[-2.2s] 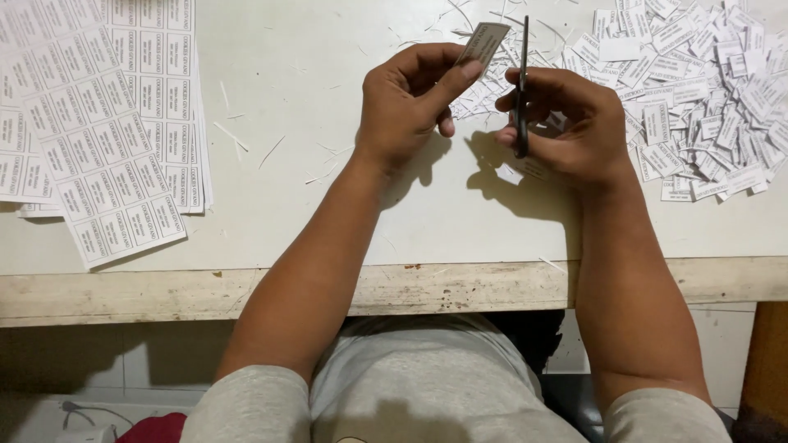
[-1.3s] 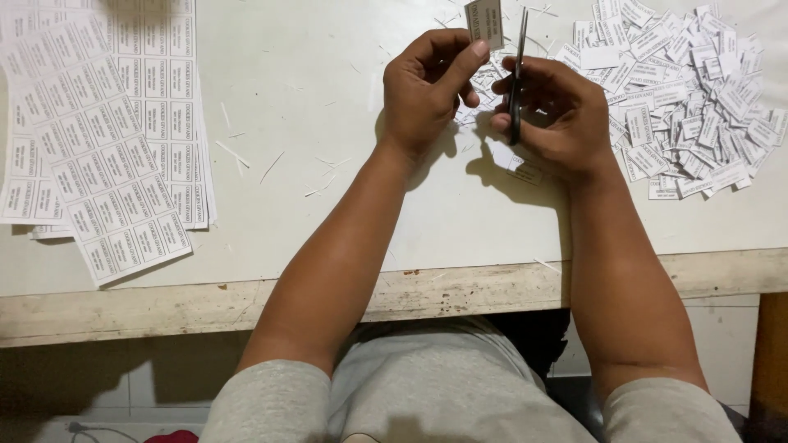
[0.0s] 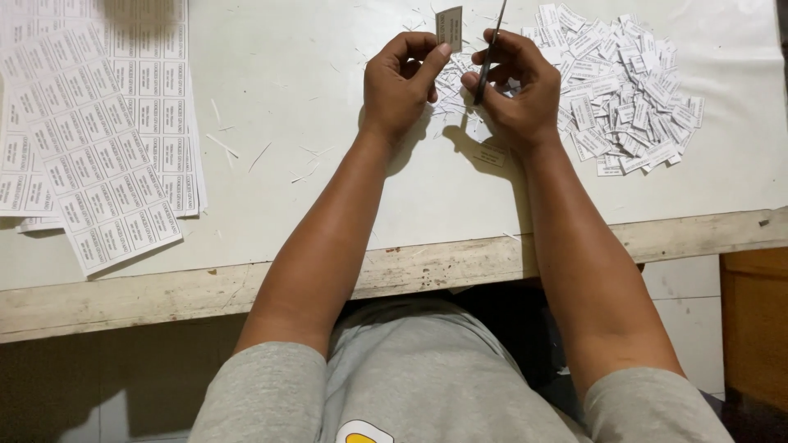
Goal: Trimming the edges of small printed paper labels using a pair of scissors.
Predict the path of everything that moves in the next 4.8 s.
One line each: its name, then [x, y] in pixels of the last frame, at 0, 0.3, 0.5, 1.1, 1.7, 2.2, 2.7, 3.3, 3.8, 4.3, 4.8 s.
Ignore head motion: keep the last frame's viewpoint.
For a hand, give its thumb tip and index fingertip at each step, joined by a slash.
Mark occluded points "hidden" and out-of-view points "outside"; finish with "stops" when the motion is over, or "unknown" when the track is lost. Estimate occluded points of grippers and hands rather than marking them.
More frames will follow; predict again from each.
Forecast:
black-handled scissors: [491, 47] [492, 47] [493, 48] [498, 49] [476, 64] [466, 78] [463, 82] [464, 79] stops
right hand: [464, 75]/[488, 37] [464, 74]/[487, 38] [466, 73]/[490, 38] [470, 73]/[495, 36] [455, 98]/[467, 54] [455, 123]/[457, 77] [451, 129]/[452, 81] [453, 124]/[458, 74] [454, 123]/[460, 73] stops

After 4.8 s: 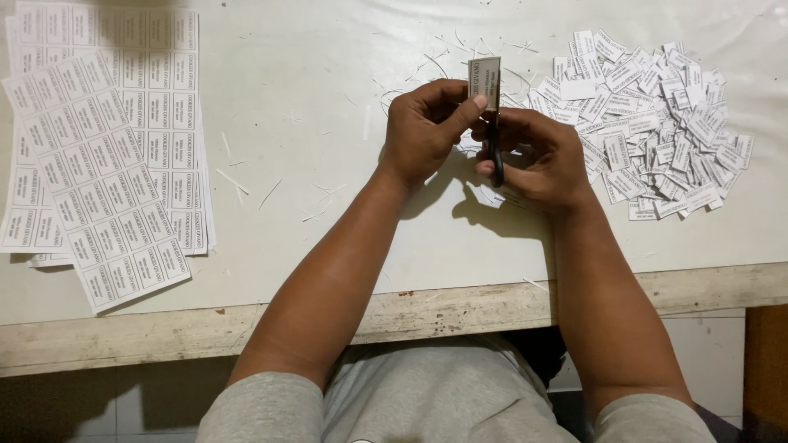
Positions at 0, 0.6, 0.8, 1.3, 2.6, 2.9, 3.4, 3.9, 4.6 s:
small printed paper label: [484, 84] [489, 89] [490, 90] [488, 87] [505, 117] [485, 83] [461, 69] [458, 72] [472, 82]
black-handled scissors: [495, 123] [498, 125] [499, 124] [508, 113] [575, 84] [515, 105] [490, 126] stops
left hand: [482, 103]/[483, 101] [486, 107]/[485, 103] [488, 107]/[487, 103] [487, 106]/[485, 103] [509, 128]/[497, 133] [485, 94]/[480, 97] [467, 81]/[458, 76] [465, 82]/[454, 81] [479, 94]/[466, 81]
right hand: [477, 167]/[489, 113] [482, 164]/[499, 113] [479, 163]/[495, 113] [484, 156]/[507, 105] [526, 114]/[574, 71] [488, 142]/[511, 95] [470, 171]/[482, 106] [468, 172]/[478, 109] [474, 168]/[482, 113]

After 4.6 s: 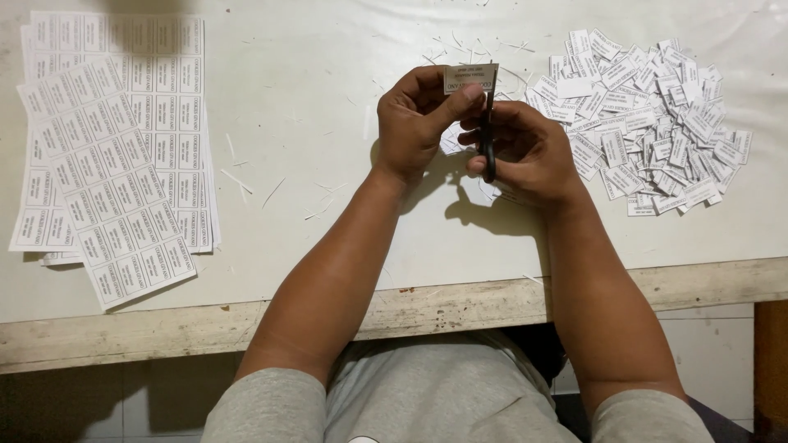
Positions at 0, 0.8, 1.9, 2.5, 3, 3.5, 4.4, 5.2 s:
small printed paper label: [468, 80] [467, 79] [467, 77] [461, 64] [480, 76] stops
left hand: [475, 92]/[462, 79] [474, 92]/[462, 80] [456, 75]/[464, 66] [458, 74]/[454, 60] [473, 88]/[469, 83] [470, 89]/[465, 79] stops

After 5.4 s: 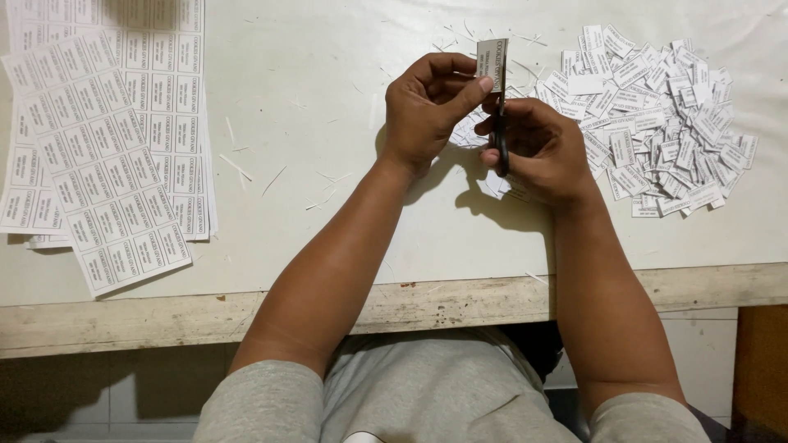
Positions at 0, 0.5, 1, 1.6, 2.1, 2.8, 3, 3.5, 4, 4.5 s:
small printed paper label: [491, 65] [495, 72] [498, 76] [497, 72] [479, 67] [472, 70] [477, 75] stops
left hand: [488, 85]/[474, 70] [491, 91]/[477, 69] [495, 95]/[480, 71] [492, 90]/[487, 58] [482, 81]/[473, 75] [482, 82]/[478, 85] [487, 85]/[486, 90] [487, 86]/[484, 96] stops

